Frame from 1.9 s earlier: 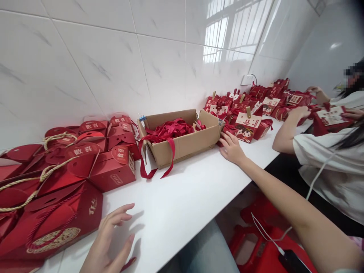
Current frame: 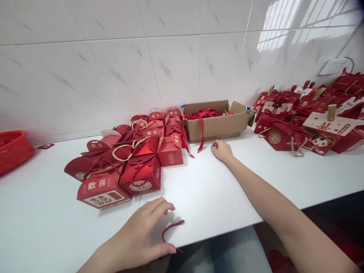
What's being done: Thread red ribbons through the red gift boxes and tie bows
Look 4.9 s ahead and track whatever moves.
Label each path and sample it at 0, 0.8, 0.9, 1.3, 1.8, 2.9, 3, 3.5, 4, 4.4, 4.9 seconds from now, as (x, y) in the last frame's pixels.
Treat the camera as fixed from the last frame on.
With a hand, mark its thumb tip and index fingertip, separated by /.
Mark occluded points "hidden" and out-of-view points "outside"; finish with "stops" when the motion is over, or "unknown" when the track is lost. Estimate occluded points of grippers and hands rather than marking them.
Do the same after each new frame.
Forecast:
short dark red ribbon piece: (167, 230) (185, 185) (188, 181) (191, 167) (192, 169) (189, 175) (189, 175) (188, 176) (190, 174) (189, 175) (187, 173)
left hand: (172, 242)/(173, 213) (184, 186)/(182, 188) (188, 179)/(187, 183) (188, 167)/(189, 170) (187, 168)/(189, 170) (185, 167)/(190, 164) (185, 167)/(189, 165) (182, 168)/(184, 171) (184, 166)/(187, 167) (186, 167)/(188, 168) (184, 166)/(185, 170)
right hand: (213, 146)/(213, 146) (200, 160)/(196, 160) (197, 166)/(193, 167) (192, 165)/(192, 164) (189, 164)/(191, 162) (188, 166)/(190, 166) (188, 166)/(190, 167) (185, 166)/(187, 166) (187, 167)/(186, 165) (188, 168)/(189, 167) (186, 165)/(187, 165)

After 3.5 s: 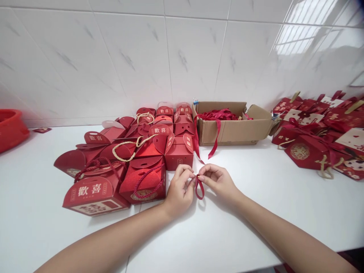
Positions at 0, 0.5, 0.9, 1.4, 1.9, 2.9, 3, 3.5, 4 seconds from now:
short dark red ribbon piece: (200, 187) (202, 186) (200, 186) (198, 183) (199, 185) (213, 174) (220, 158) (259, 149) (259, 149)
left hand: (194, 178)/(196, 181) (196, 176)/(198, 176) (198, 176)/(199, 177) (196, 175)/(197, 179) (196, 177)/(198, 182) (201, 180)/(197, 174) stops
right hand: (199, 177)/(201, 176) (202, 178)/(200, 175) (202, 180)/(203, 177) (200, 176)/(199, 175) (200, 179)/(201, 177) (221, 159)/(221, 156) (232, 149)/(232, 146) (236, 148)/(234, 146) (216, 156)/(211, 149)

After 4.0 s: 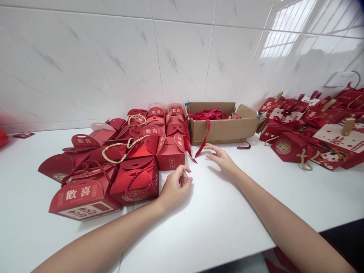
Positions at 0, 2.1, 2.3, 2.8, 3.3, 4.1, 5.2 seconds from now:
red gift box with red cord handle: (135, 181) (192, 186) (194, 184) stops
long red satin ribbon: (206, 136) hidden (251, 167) (242, 172) (236, 177) (228, 188) (213, 179)
left hand: (191, 179)/(190, 174) (188, 204)/(190, 174) (198, 201)/(190, 158) (196, 187)/(188, 167) (194, 189)/(198, 165) (194, 152)/(194, 157) (185, 188)/(176, 170)

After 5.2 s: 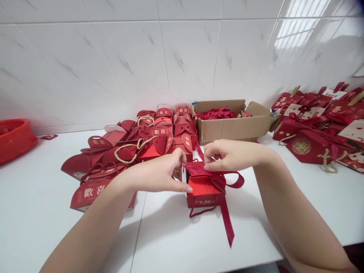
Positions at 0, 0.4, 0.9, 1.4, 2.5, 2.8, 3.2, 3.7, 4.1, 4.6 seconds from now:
red gift box with red cord handle: (205, 187) (206, 187) (205, 187) (205, 187) (206, 187) (202, 186) (202, 185) (202, 180) stops
long red satin ribbon: (223, 180) (223, 181) (222, 180) (220, 180) (214, 175) (189, 160) (186, 161) (195, 162) (198, 161) (200, 161)
left hand: (194, 190)/(185, 170) (194, 191)/(185, 171) (196, 191)/(185, 171) (194, 190)/(184, 172) (168, 123)/(164, 113) (127, 81)/(107, 59) (105, 74)/(81, 61) (112, 77)/(89, 63) (136, 91)/(113, 65) (143, 83)/(118, 62)
right hand: (210, 169)/(217, 172) (209, 170)/(217, 174) (209, 170)/(216, 173) (209, 170)/(214, 174) (226, 180)/(207, 153) (222, 180)/(204, 159) (228, 161)/(228, 161) (230, 139)/(232, 139) (224, 121)/(222, 122) (225, 114)/(221, 103)

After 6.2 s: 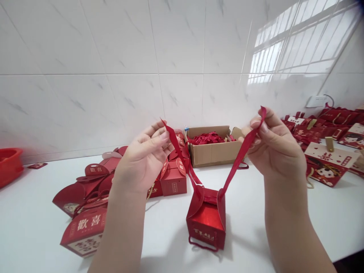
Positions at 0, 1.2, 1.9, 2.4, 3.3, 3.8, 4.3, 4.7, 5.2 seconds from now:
long red satin ribbon: (209, 197) (202, 207) (205, 197) (205, 197) (200, 150) (199, 149) (201, 148) (206, 151) (205, 163)
left hand: (171, 134)/(166, 123) (139, 121)/(138, 120) (165, 127)/(163, 123) (176, 133)/(171, 119) (202, 148)/(181, 120) (199, 147)/(182, 121) (195, 145)/(185, 126) (207, 157)/(207, 160) (205, 156)/(198, 166)
right hand: (255, 125)/(249, 111) (266, 129)/(274, 119) (247, 129)/(241, 119) (238, 133)/(232, 130) (204, 153)/(198, 146) (207, 146)/(203, 148) (208, 142)/(205, 145) (212, 143)/(209, 147) (215, 161)/(209, 167)

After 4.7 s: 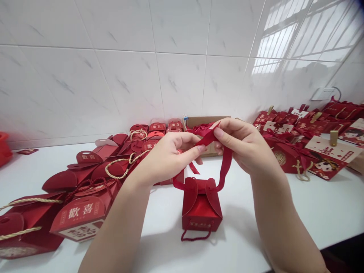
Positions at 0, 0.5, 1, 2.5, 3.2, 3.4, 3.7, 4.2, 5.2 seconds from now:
red gift box with red cord handle: (201, 206) (201, 206) (201, 206) (201, 206) (201, 206) (204, 208) (204, 210) (204, 217) (204, 217)
long red satin ribbon: (207, 140) (205, 154) (203, 148) (203, 196) (207, 198) (211, 200) (221, 197) (213, 193) (200, 194)
left hand: (208, 147)/(207, 150) (206, 145)/(197, 157) (199, 148)/(208, 145) (119, 195)/(127, 188) (191, 200)/(196, 201) (200, 201)/(206, 200) (200, 202)/(205, 200) (211, 183)/(206, 186) (191, 195)/(184, 199)
right hand: (215, 131)/(211, 135) (216, 151)/(209, 157) (212, 148)/(205, 151) (277, 202)/(276, 205) (226, 196)/(223, 195) (223, 211)/(224, 202) (235, 204)/(228, 203) (215, 193)/(210, 184) (207, 195)/(205, 199)

